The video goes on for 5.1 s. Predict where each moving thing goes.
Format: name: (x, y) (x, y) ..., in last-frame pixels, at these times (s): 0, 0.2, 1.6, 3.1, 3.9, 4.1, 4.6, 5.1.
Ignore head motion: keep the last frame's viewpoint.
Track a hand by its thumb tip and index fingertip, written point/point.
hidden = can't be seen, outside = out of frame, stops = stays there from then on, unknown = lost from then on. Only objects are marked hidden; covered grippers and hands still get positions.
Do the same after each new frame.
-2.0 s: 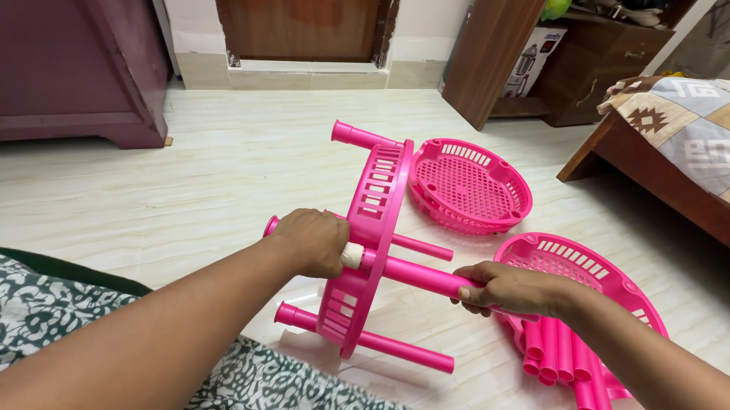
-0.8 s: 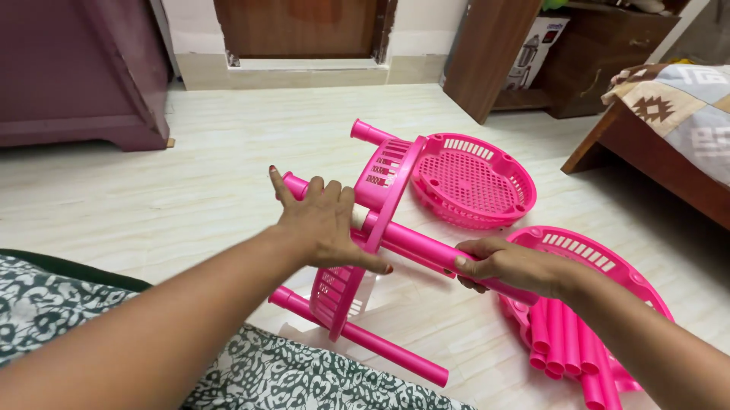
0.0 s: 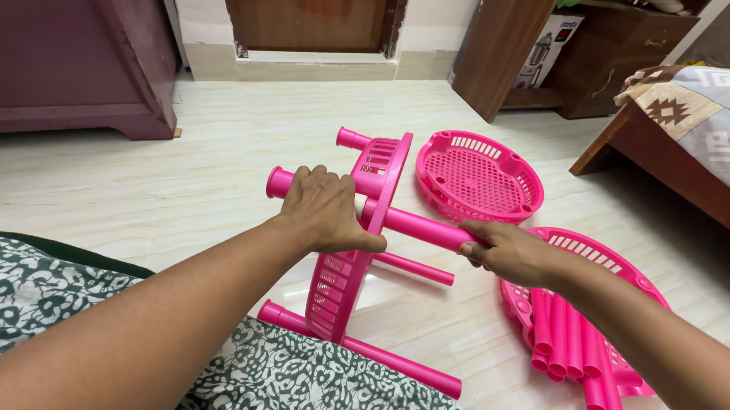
right hand: (456, 245)/(456, 237) (458, 245)/(463, 237) (460, 237)/(474, 238) (463, 253)/(484, 231) (471, 251)/(480, 230) (473, 255)/(480, 228) (478, 252)/(479, 233) (480, 264)/(480, 245)

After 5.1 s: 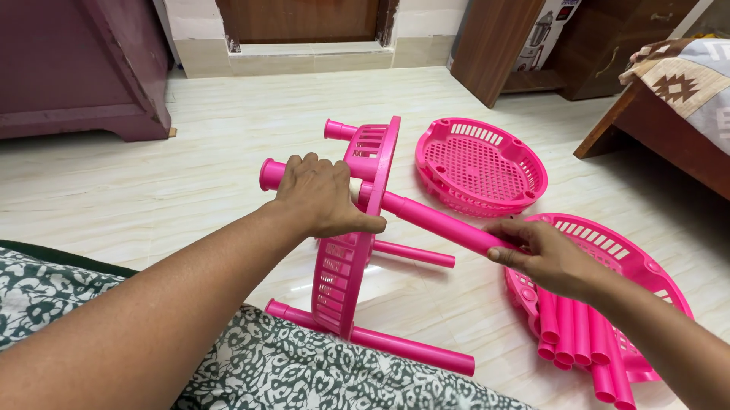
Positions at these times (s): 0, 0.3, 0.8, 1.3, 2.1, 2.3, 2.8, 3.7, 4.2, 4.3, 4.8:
pink plastic tube: (454, 229) (493, 241) (628, 351) (613, 355) stops
pink plastic tube: (409, 350) (413, 347) (417, 347) (417, 348) (403, 354) (402, 341) (436, 291) (445, 260) (447, 252) (446, 252) (454, 243)
pink plastic tube: (413, 253) (415, 251) (421, 256) (424, 255) (414, 263) (404, 277) (389, 319) (389, 346) (392, 348) (391, 348) (400, 348)
left hand: (377, 230)/(336, 190) (375, 229)/(336, 194) (375, 234)/(336, 202) (381, 237)/(339, 201) (386, 210)/(346, 137) (336, 193)/(329, 132) (336, 288)/(318, 236) (358, 264)/(317, 215) (361, 260)/(320, 225) (362, 259)/(320, 221) (363, 252)/(321, 229)
right hand: (483, 253)/(483, 234) (520, 275)/(516, 273) (626, 370)/(623, 372) (628, 392)/(634, 383) (415, 375)/(413, 357) (420, 361)/(415, 336) (449, 309)/(435, 298) (451, 272)/(455, 267) (460, 269)/(476, 260) (458, 272)/(465, 250) (457, 236)/(457, 251)

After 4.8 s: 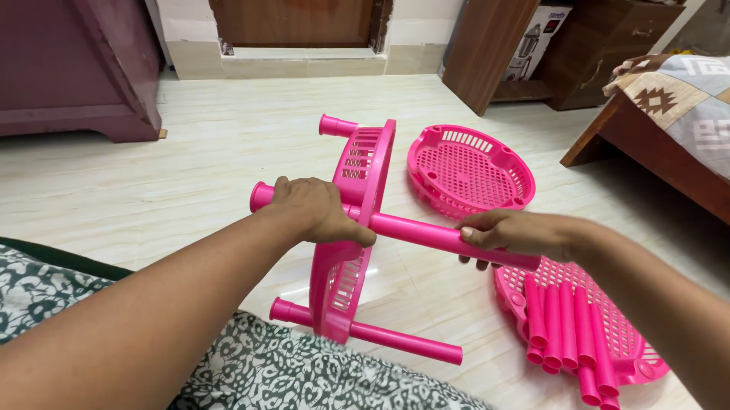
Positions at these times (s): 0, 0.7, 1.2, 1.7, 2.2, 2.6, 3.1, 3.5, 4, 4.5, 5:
pink basket tray with short legs: (351, 230) (352, 230) (361, 235) stops
pink plastic tube: (454, 240) (450, 246) (466, 251) (476, 242) (472, 234) stops
pink plastic tube: (403, 342) (398, 341) (406, 363) (417, 374) (418, 364) stops
left hand: (368, 248)/(324, 227) (369, 252)/(326, 215) (387, 255)/(341, 229) (394, 241)/(345, 220) (395, 240)/(347, 220) (394, 241)/(348, 217) (393, 239)/(350, 217) (394, 238)/(351, 220) stops
right hand: (458, 233)/(456, 249) (465, 259)/(478, 263) (480, 268)/(487, 247) (482, 245)/(477, 254) (495, 243)/(496, 244) (480, 249)/(483, 219) (496, 239)/(494, 249) (516, 249)/(511, 245) (504, 241)/(501, 244) (497, 243)/(498, 254) (500, 252)/(506, 221)

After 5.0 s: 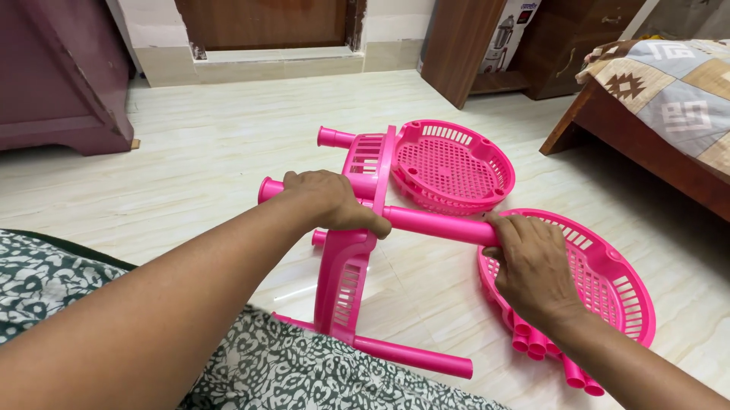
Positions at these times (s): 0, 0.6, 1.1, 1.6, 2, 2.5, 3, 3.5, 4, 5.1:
pink plastic tube: (462, 230) (467, 231) (464, 228) (466, 236) (463, 224) (465, 231) (464, 231) (462, 229) (485, 238) (574, 324)
pink plastic tube: (411, 356) (410, 357) (415, 355) (410, 357) (420, 351) (414, 355) (412, 357) (420, 348) (421, 347) (428, 341)
right hand: (486, 245)/(491, 215) (487, 233)/(484, 242) (489, 244)/(489, 219) (482, 243)/(475, 254) (486, 239)/(494, 225) (483, 235)/(478, 250) (484, 246)/(480, 229) (490, 258)/(506, 234) (501, 266)/(501, 265) (481, 320)/(489, 304)

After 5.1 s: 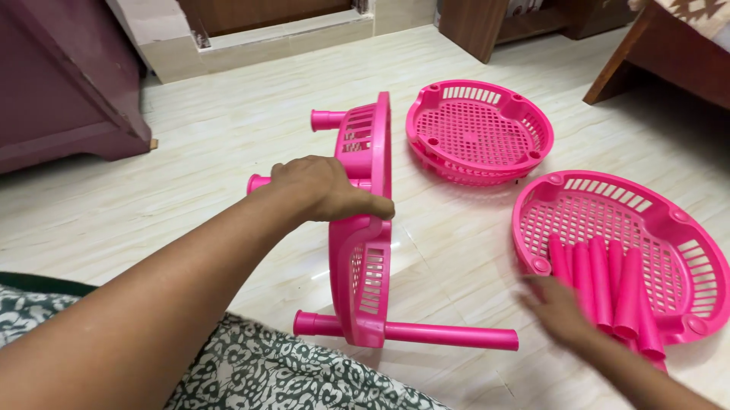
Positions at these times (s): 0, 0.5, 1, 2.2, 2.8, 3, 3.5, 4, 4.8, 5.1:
pink basket tray with short legs: (362, 224) (361, 218) (360, 196) (343, 220) stops
pink plastic tube: (449, 335) (446, 335) (439, 272) (467, 192) (478, 202) (476, 199) (466, 200) (473, 200) (467, 197) (476, 205)
left hand: (387, 217)/(336, 204) (388, 187)/(329, 147) (329, 239)/(312, 192) (373, 226)/(325, 194) (371, 228)/(325, 188) (373, 227)/(325, 184) (373, 228)/(326, 191) (373, 227)/(326, 189) (374, 225)/(327, 190) (374, 229)/(327, 184)
right hand: (516, 294)/(524, 274) (447, 344)/(438, 332) (452, 282)/(442, 279) (470, 208)/(483, 203) (491, 208)/(486, 221) (486, 209)/(485, 213) (485, 228)/(494, 192) (488, 207)/(474, 196) (486, 228)/(495, 198) (500, 219)/(495, 214)

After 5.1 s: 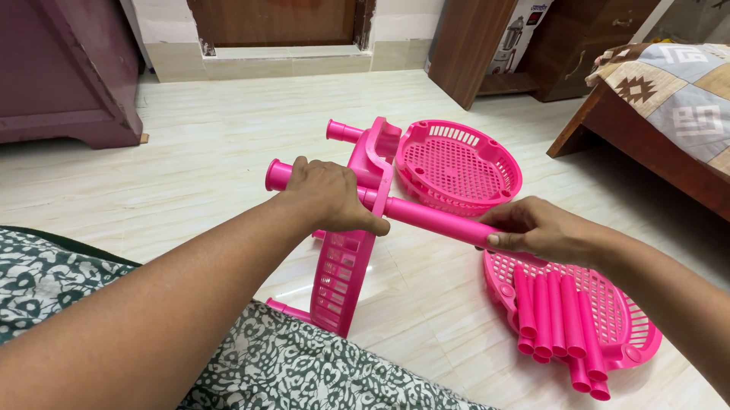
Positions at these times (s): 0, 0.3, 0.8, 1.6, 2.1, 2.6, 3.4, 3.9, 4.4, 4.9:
pink plastic tube: (463, 229) (458, 225) (462, 231) (459, 231) (456, 228) (459, 233) (520, 254) (604, 334) (593, 342) hidden
left hand: (379, 237)/(340, 196) (380, 237)/(340, 196) (381, 239)/(339, 198) (379, 237)/(338, 197) (380, 233)/(338, 199) (379, 232)/(337, 199) (382, 230)/(333, 208) (380, 234)/(330, 217) (382, 238)/(332, 223) (387, 189)/(339, 214)
right hand: (482, 241)/(477, 239) (477, 249)/(479, 229) (483, 246)/(483, 243) (485, 251)/(479, 235) (475, 258)/(475, 226) (489, 257)/(486, 242) (530, 282)/(528, 279) (600, 347)/(601, 354) (585, 354)/(591, 358) (503, 279)/(503, 264)

